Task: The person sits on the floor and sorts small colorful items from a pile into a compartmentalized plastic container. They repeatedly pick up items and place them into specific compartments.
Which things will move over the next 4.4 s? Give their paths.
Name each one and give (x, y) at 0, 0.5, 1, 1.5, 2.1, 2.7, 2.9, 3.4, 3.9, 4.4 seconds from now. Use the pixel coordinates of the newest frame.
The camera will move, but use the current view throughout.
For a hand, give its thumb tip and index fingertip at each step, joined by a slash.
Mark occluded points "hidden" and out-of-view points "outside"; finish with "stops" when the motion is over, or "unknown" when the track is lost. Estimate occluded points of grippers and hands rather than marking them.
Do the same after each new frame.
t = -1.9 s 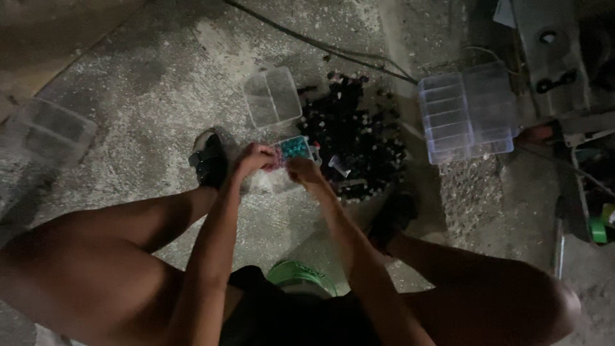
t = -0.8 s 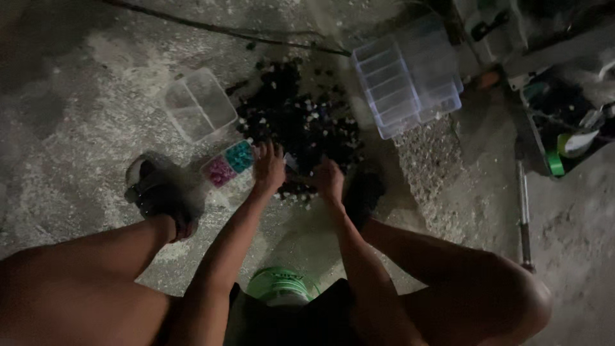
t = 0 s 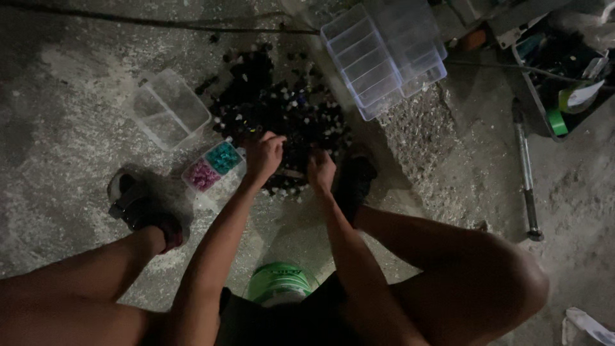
left hand: (283, 136)/(286, 132) (294, 124)/(292, 127) (285, 132)/(284, 139) (289, 127)/(288, 129) (291, 131)/(288, 126) (292, 123)/(287, 123) (275, 125)/(274, 129) (207, 151)/(212, 162) (198, 160)/(187, 152) (281, 169)/(282, 162)
right hand: (309, 149)/(313, 143) (308, 151)/(314, 145) (307, 153)/(315, 148) (308, 154)/(313, 151) (306, 154)/(309, 152) (302, 149)/(306, 148) (303, 145)/(304, 144) (299, 138)/(301, 132) (302, 154)/(310, 142) (315, 135)/(319, 132)

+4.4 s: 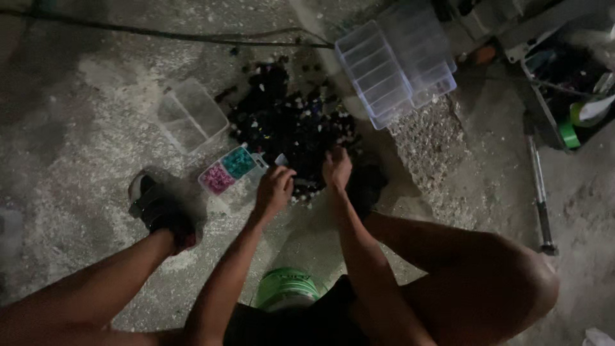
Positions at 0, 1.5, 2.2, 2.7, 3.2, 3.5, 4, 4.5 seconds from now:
small clear plastic divider: (282, 161) (282, 161) (282, 161) (304, 154) (327, 148) (265, 152) hidden hidden
left hand: (292, 177)/(293, 171) (279, 139)/(280, 135) (266, 147)/(264, 138) (235, 156)/(236, 150) (227, 156)/(226, 152) (273, 146)/(273, 143) (154, 129)/(162, 134) (279, 162)/(285, 156)
right hand: (326, 145)/(330, 142) (327, 118)/(327, 120) (280, 157)/(277, 156) (279, 172)/(282, 153) (334, 136)/(333, 127) (275, 149)/(275, 140) (328, 148)/(327, 145) (304, 170)/(296, 170)

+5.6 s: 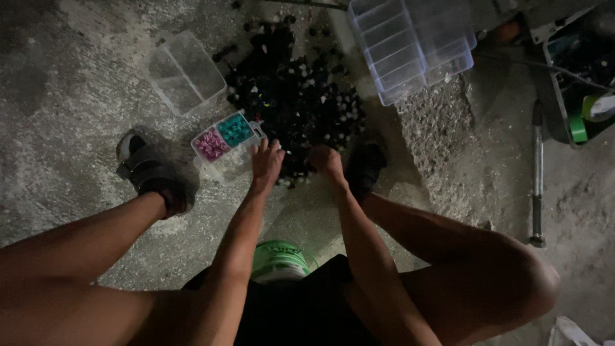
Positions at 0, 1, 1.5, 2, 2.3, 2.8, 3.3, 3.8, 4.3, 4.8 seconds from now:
small pink plastic clip: hidden hidden hidden (305, 125) (295, 132) (216, 136) hidden hidden hidden hidden
left hand: (284, 151)/(283, 149) (215, 131)/(209, 128) (206, 125)/(200, 115) (293, 134)/(293, 119) (299, 136)/(297, 120) (224, 126)/(224, 126) (295, 105)/(290, 113) (306, 93)/(304, 95) (300, 102)/(304, 90) (305, 91)/(304, 94)
right hand: (303, 155)/(306, 151) (302, 127)/(304, 121) (295, 128)/(299, 125) (316, 118)/(305, 121) (303, 122)/(294, 122) (301, 127)/(304, 132) (298, 139)/(303, 127) (298, 141)/(309, 128) (298, 140)/(312, 128) (299, 144)/(310, 134)

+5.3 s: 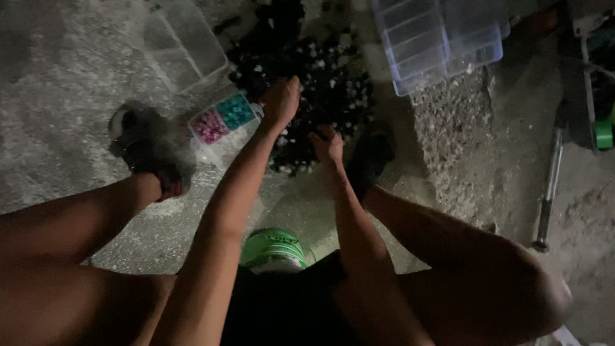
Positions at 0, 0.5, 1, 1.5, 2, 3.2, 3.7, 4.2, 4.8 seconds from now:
left hand: (308, 74)/(301, 82) (238, 108)/(226, 110) (223, 101)/(220, 101) (251, 70)/(252, 53) (253, 43)/(250, 39) (227, 111)/(228, 111) (232, 48)/(231, 47) (239, 38)/(239, 21) (240, 27)/(233, 18)
right hand: (307, 127)/(312, 124) (314, 116)/(320, 123) (311, 114)/(317, 103) (304, 130)/(315, 108) (305, 134)/(316, 118) (324, 99)/(287, 102) outside/(324, 296) (327, 90)/(325, 78) (336, 90)/(338, 85)

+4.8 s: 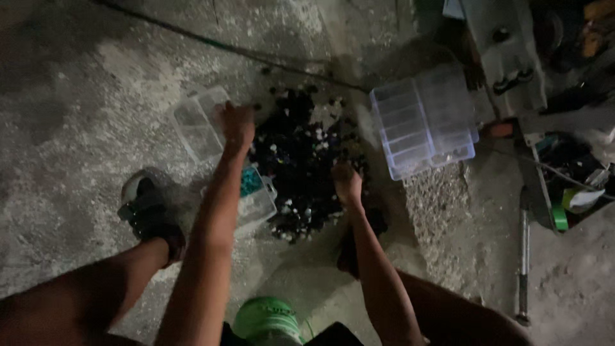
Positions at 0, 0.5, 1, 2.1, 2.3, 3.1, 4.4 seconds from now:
left hand: (252, 108)/(247, 100) (240, 173)/(239, 169) (237, 176)/(236, 174) (283, 99)/(284, 90) (290, 99)/(290, 86) (300, 104)/(296, 104) (238, 168)/(236, 165)
right hand: (331, 164)/(333, 159) (309, 138)/(312, 127) (297, 92)/(289, 82) (327, 113)/(329, 121) (325, 112)/(327, 119) (325, 93)/(329, 99) (262, 158)/(268, 167)

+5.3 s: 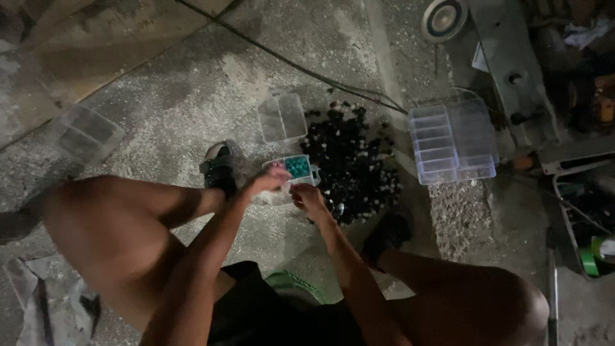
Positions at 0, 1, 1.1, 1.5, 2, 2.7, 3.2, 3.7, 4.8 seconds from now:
left hand: (301, 181)/(309, 174) (277, 184)/(283, 177) (272, 185)/(280, 173) (282, 185)/(288, 177) (285, 183)/(288, 175) (259, 171)/(262, 161) (269, 174)/(273, 164) (277, 176)/(282, 167) (272, 180)/(277, 176)
right hand: (289, 181)/(286, 184) (335, 199)/(337, 192) (333, 202)/(334, 192) (323, 211)/(324, 197) (323, 213)/(327, 198) (364, 190)/(354, 186) (363, 192)/(350, 190) (361, 198)/(357, 195) (379, 200)/(393, 189)

